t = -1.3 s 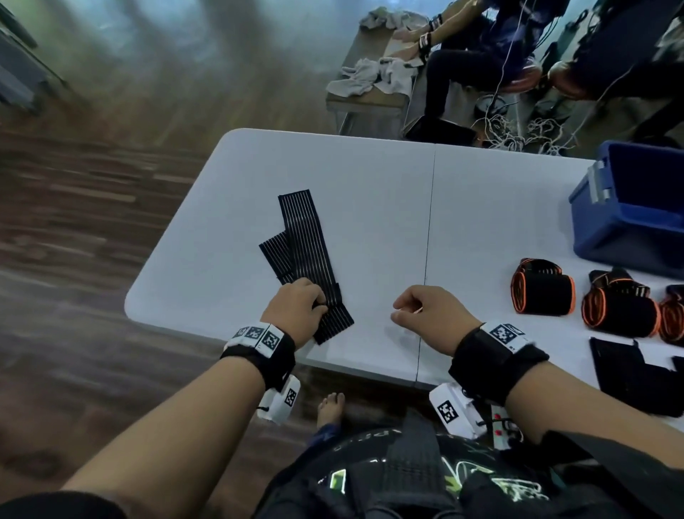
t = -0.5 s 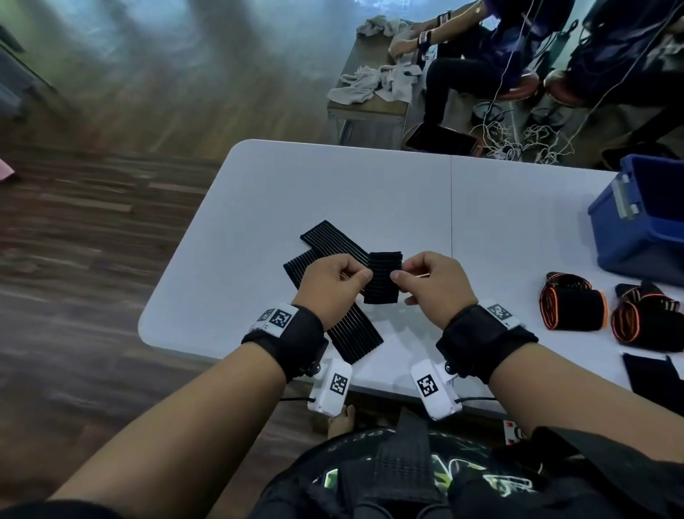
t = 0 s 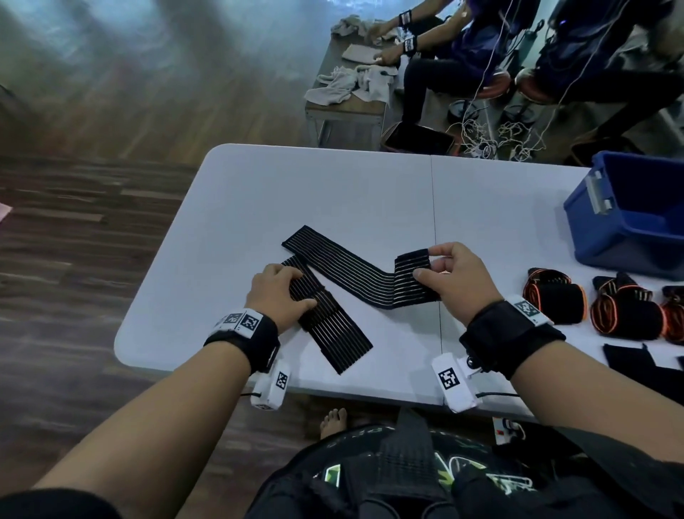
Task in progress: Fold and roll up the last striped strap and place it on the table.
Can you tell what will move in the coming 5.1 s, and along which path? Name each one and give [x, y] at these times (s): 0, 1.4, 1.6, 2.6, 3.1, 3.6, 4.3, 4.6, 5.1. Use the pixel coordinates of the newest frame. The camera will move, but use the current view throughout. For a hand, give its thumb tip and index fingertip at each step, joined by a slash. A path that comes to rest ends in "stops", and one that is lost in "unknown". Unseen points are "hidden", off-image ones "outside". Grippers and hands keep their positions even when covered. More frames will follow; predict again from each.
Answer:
black strap with white stripes: [344, 284] [339, 285] [342, 275] [449, 184] [503, 150] [515, 155] [460, 158] [431, 246] [411, 289]
left hand: [313, 299]/[301, 276] [279, 235]/[284, 241] [293, 203]/[295, 200] [455, 32]/[483, 6] outside [533, 30]/outside [472, 24]/outside [428, 117]/[432, 108] [403, 208]/[400, 201]
right hand: [414, 271]/[426, 258] [420, 259]/[414, 254] [424, 224]/[414, 217] [509, 63]/[532, 47] [525, 44]/outside [550, 28]/outside [440, 287]/[426, 263] [434, 340]/[426, 317] [421, 378]/[429, 363]

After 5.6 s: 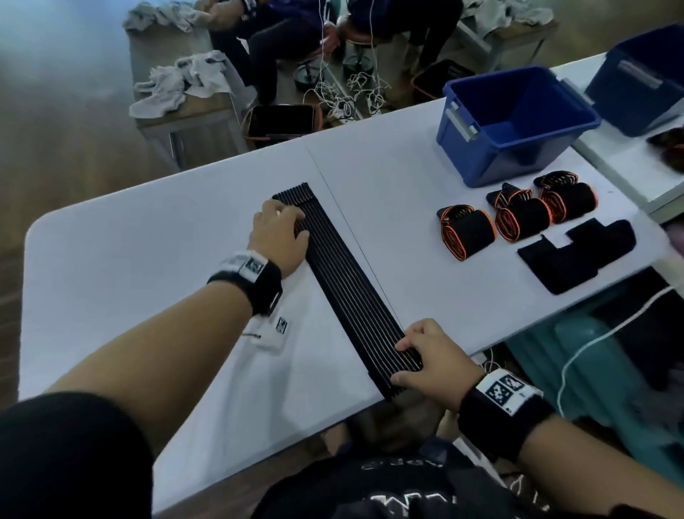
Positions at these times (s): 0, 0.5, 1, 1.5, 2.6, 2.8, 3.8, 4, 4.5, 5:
left hand: [303, 232]/[299, 218] [383, 396]/[381, 365] [360, 360]/[357, 382] [369, 375]/[358, 375] [359, 345]/[360, 368] [350, 339]/[359, 362] [350, 357]/[348, 325] [351, 353]/[347, 326] [352, 337]/[348, 355] [355, 344]/[338, 332]
right hand: [390, 378]/[395, 349] [428, 371]/[392, 347] [405, 356]/[405, 345] [402, 350]/[399, 331] [394, 330]/[403, 342] [390, 318]/[403, 336] [392, 352]/[380, 313] [394, 341]/[380, 313] [384, 309]/[410, 329] [382, 313]/[392, 309]

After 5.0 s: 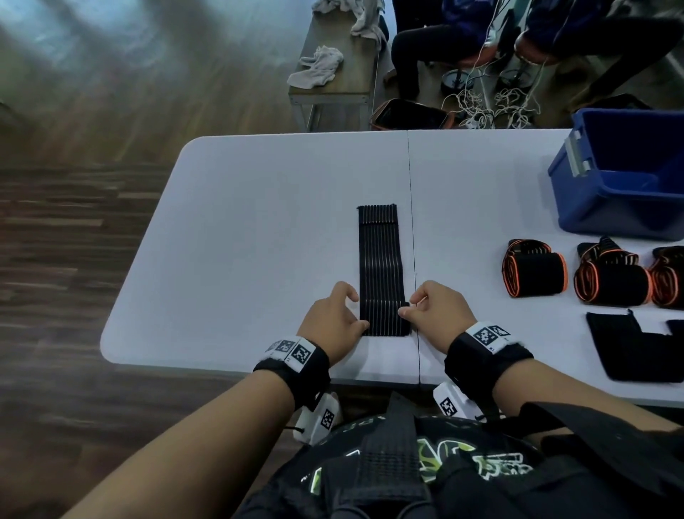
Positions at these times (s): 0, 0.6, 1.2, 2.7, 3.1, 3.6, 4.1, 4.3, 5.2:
black strap with white stripes: [382, 273] [383, 272] [378, 277] [372, 291] [366, 283] [362, 278] [359, 269] [361, 271] [428, 309]
left hand: [365, 320]/[354, 303] [361, 322]/[365, 300] [364, 295]/[353, 319] [352, 297]/[337, 325] [356, 296]/[349, 321] [359, 308]/[351, 280] [342, 285]/[334, 264] [336, 274]/[332, 265] [410, 292]/[401, 291]
right hand: [402, 306]/[414, 307] [404, 331]/[402, 301] [406, 306]/[420, 323] [397, 291]/[410, 315] [384, 283]/[397, 294] [384, 285]/[396, 291] [377, 281]/[378, 266] [380, 279]/[378, 262] [455, 316]/[452, 316]

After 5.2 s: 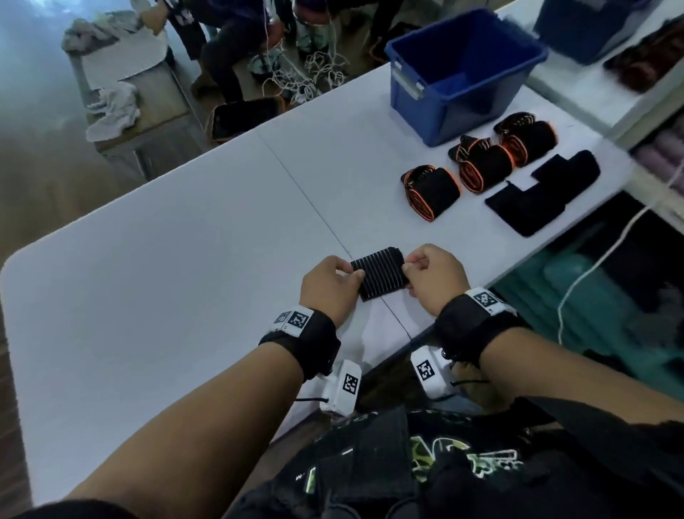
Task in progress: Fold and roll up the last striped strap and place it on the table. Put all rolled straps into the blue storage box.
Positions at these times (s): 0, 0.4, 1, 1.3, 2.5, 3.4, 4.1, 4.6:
black strap with white stripes: [381, 273] [455, 240] [460, 234] stops
black strap with white stripes: [568, 174] [568, 174] [568, 174] [568, 174] [564, 184] [567, 176] [586, 135] [511, 44]
left hand: [359, 269]/[351, 273] [440, 252]/[434, 250] [427, 154]/[416, 163] [441, 95]/[419, 94] [434, 86]/[439, 91] [434, 85]/[440, 90] [436, 85]/[433, 80] [447, 114]/[430, 99]
right hand: [406, 264]/[404, 266] [488, 240]/[488, 230] [580, 182]/[578, 179] [608, 157]/[594, 153] [582, 195]/[551, 170] [572, 196]/[566, 163] [586, 147]/[586, 123] [520, 56]/[512, 33]

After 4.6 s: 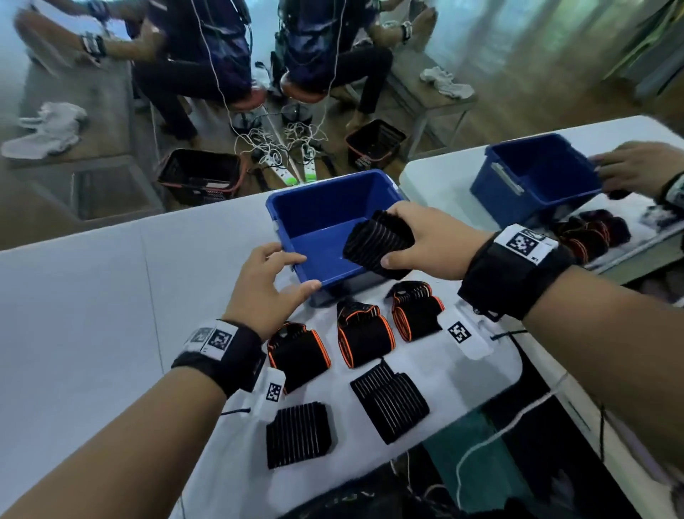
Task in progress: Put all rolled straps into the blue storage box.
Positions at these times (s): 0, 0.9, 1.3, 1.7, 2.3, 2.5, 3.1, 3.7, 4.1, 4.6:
black strap with white stripes: [377, 245] [331, 271] [332, 277] [328, 272] stops
black strap with white stripes: [389, 402] [389, 402] [389, 402] [389, 402] [381, 403] [380, 405] [386, 410] [397, 338] [321, 229] [318, 254]
right hand: [384, 260]/[385, 231] [333, 268]/[321, 264] [323, 275]/[318, 264] [326, 242]/[320, 228] [403, 420]/[367, 390] [402, 422]/[363, 386] [400, 423]/[370, 385] [402, 338]/[382, 321] [324, 228]/[316, 215] [301, 253]/[301, 242]

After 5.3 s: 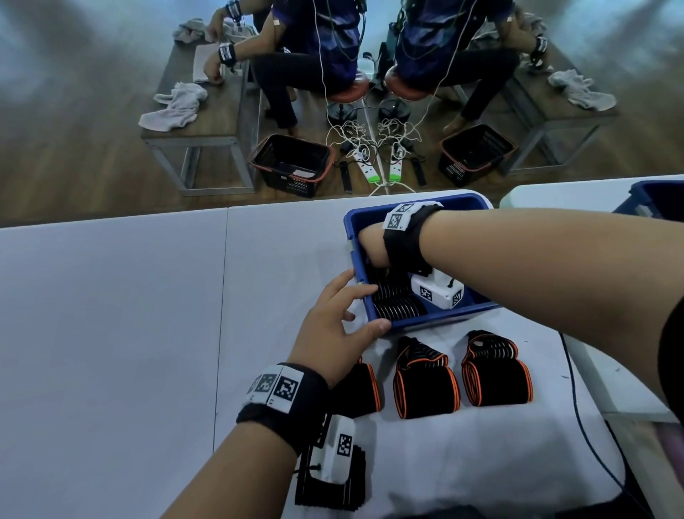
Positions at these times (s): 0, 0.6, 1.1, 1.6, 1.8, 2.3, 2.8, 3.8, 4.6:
rolled black strap with orange edges: [496, 371] [496, 371] [487, 377] [486, 382] [488, 381] [504, 352] [456, 291] [448, 305] [446, 316]
left hand: [386, 323]/[379, 289] [383, 321]/[368, 271] [385, 320]/[368, 270] [383, 321]/[371, 273] [383, 321]/[372, 273] [386, 321]/[373, 273] [383, 322]/[372, 271] [380, 318]/[364, 265] [375, 305]/[368, 275]
right hand: [372, 273]/[372, 267] [476, 334]/[467, 315] [512, 408]/[478, 340] [506, 401]/[480, 366] [502, 400]/[480, 365] [523, 370]/[489, 337] [469, 297]/[445, 279] [455, 307]/[430, 292] [481, 384]/[456, 346]

